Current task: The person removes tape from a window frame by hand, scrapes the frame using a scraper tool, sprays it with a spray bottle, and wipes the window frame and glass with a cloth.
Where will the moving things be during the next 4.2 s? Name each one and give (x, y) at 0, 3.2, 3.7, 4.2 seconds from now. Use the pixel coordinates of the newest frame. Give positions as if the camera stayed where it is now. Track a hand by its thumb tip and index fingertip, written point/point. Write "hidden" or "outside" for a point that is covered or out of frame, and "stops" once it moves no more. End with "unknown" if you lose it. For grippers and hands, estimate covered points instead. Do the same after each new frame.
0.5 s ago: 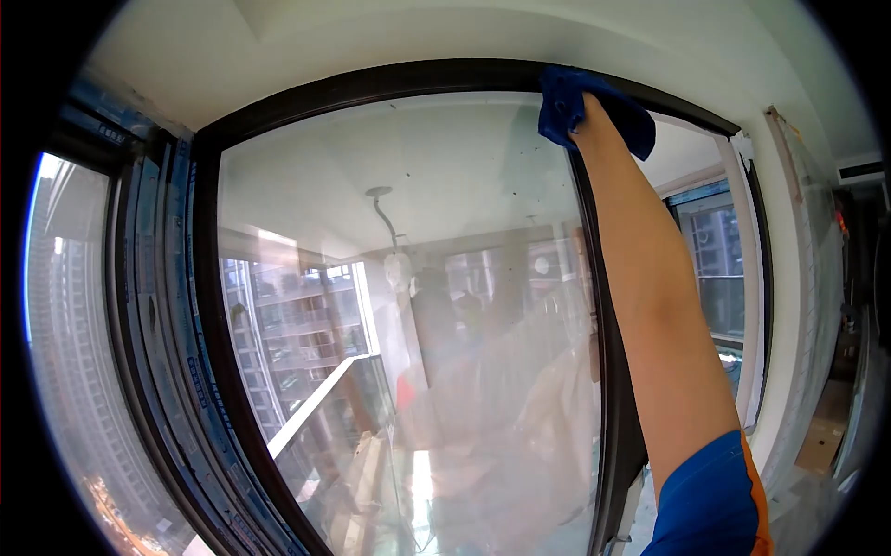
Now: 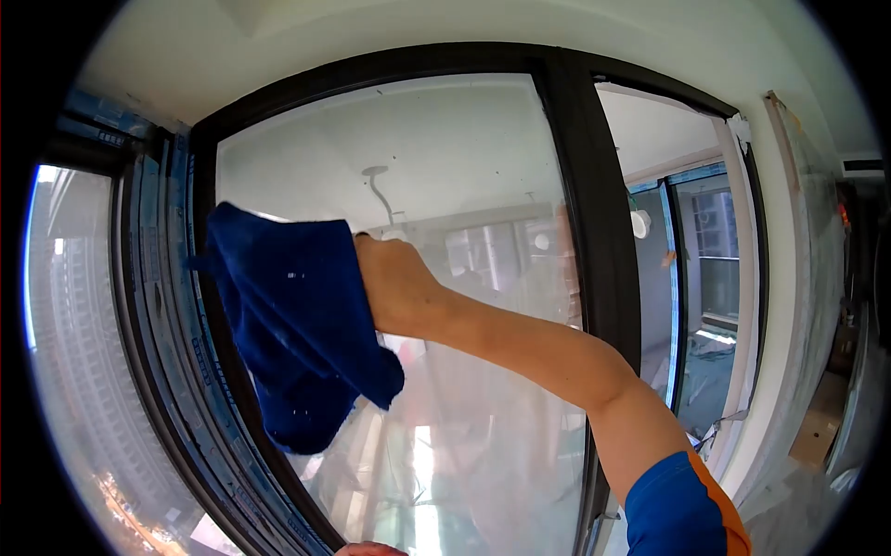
blue cloth: (299, 320) hidden hidden outside

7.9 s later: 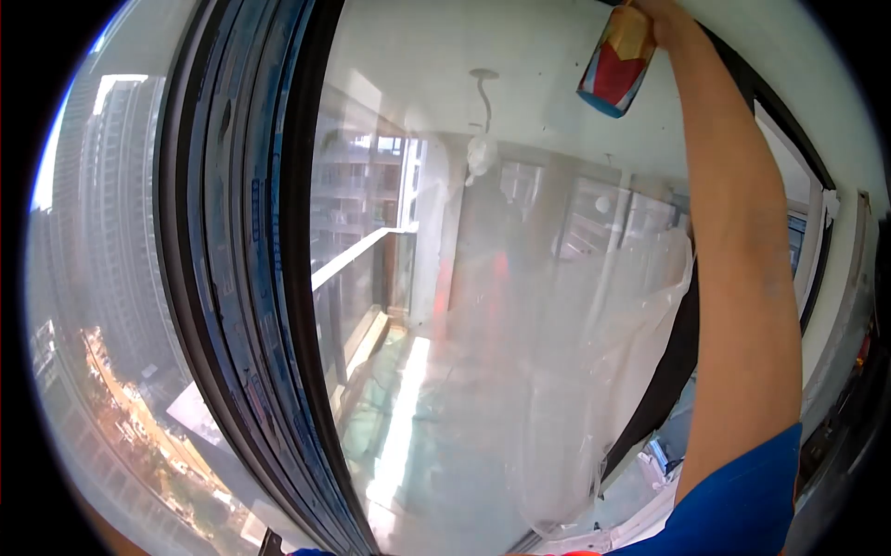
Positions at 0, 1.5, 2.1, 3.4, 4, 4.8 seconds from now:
blue cloth: hidden outside outside (424, 536) (437, 544) (498, 515)
red-handled scraper: hidden outside outside (385, 521) (392, 505) (422, 514)
spray bottle with yellow nozzle: hidden (478, 549) outside hidden hidden hidden

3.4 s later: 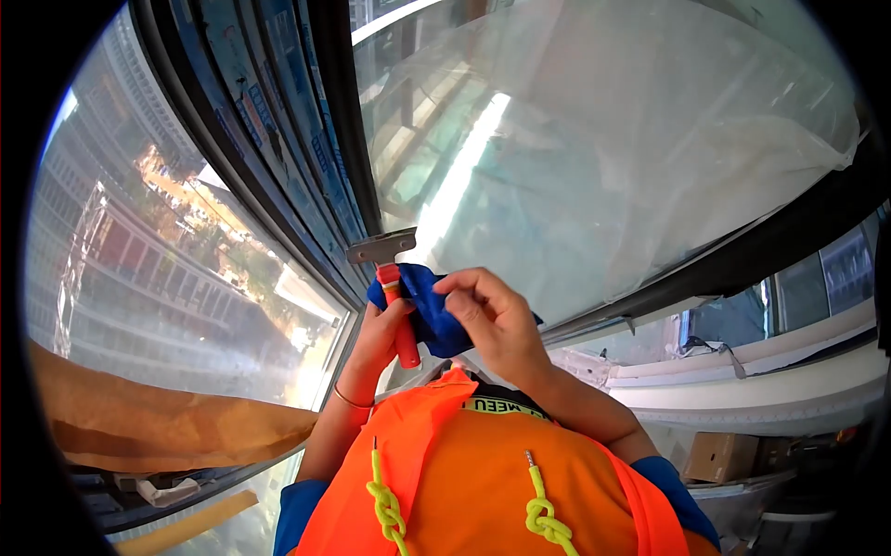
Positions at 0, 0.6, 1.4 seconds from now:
blue cloth: (432, 309) (439, 327) (533, 314)
red-handled scraper: (390, 278) (397, 255) (429, 278)
left hand: (410, 302)/(419, 282) (431, 306)/(454, 287) (473, 299)/(478, 297)
right hand: (455, 309)/(439, 300) (476, 310)/(488, 309) (622, 260)/(603, 286)

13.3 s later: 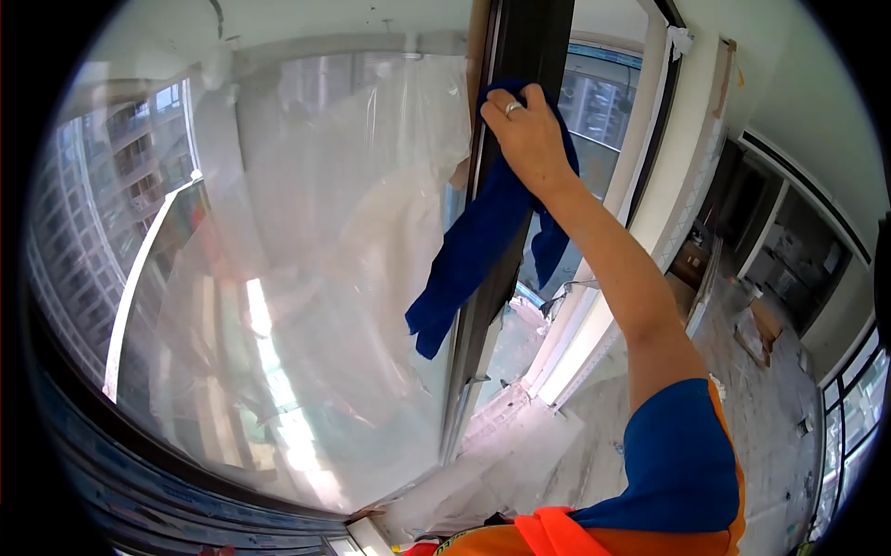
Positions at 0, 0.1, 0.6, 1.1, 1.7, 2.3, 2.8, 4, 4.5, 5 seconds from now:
blue cloth: hidden (474, 280) (460, 460) (487, 453) (482, 312) (492, 180) (479, 242) (532, 86) (525, 59) (519, 41)
red-handled scraper: hidden (238, 549) (405, 476) (504, 409) (610, 361) (589, 373) (547, 381) (528, 362) (565, 353) (543, 354)

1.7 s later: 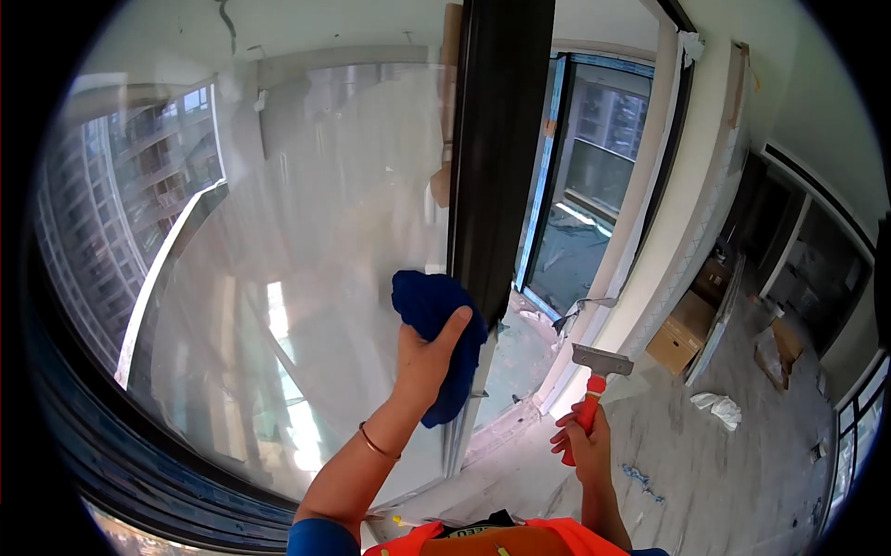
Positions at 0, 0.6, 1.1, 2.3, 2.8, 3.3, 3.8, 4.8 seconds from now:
blue cloth: (445, 331) (466, 198) (455, 260) (501, 99) (492, 71) (486, 53) (498, 175) (338, 344)
red-handled scraper: (594, 388) (579, 396) (538, 402) (517, 382) (557, 375) (533, 374) (584, 358) (584, 368)
left hand: (460, 310)/(458, 308) (463, 180)/(462, 164) (460, 252)/(469, 235) (520, 26)/(530, 23) (518, 1)/(526, 2) outside (501, 123)/(520, 97) (352, 169)/(324, 207)
right hand: (573, 424)/(576, 408) (573, 429)/(573, 418) (539, 431)/(542, 423) (521, 410)/(528, 402) (553, 406)/(557, 394) (532, 405)/(535, 386) (573, 396)/(576, 377) (595, 435)/(571, 385)

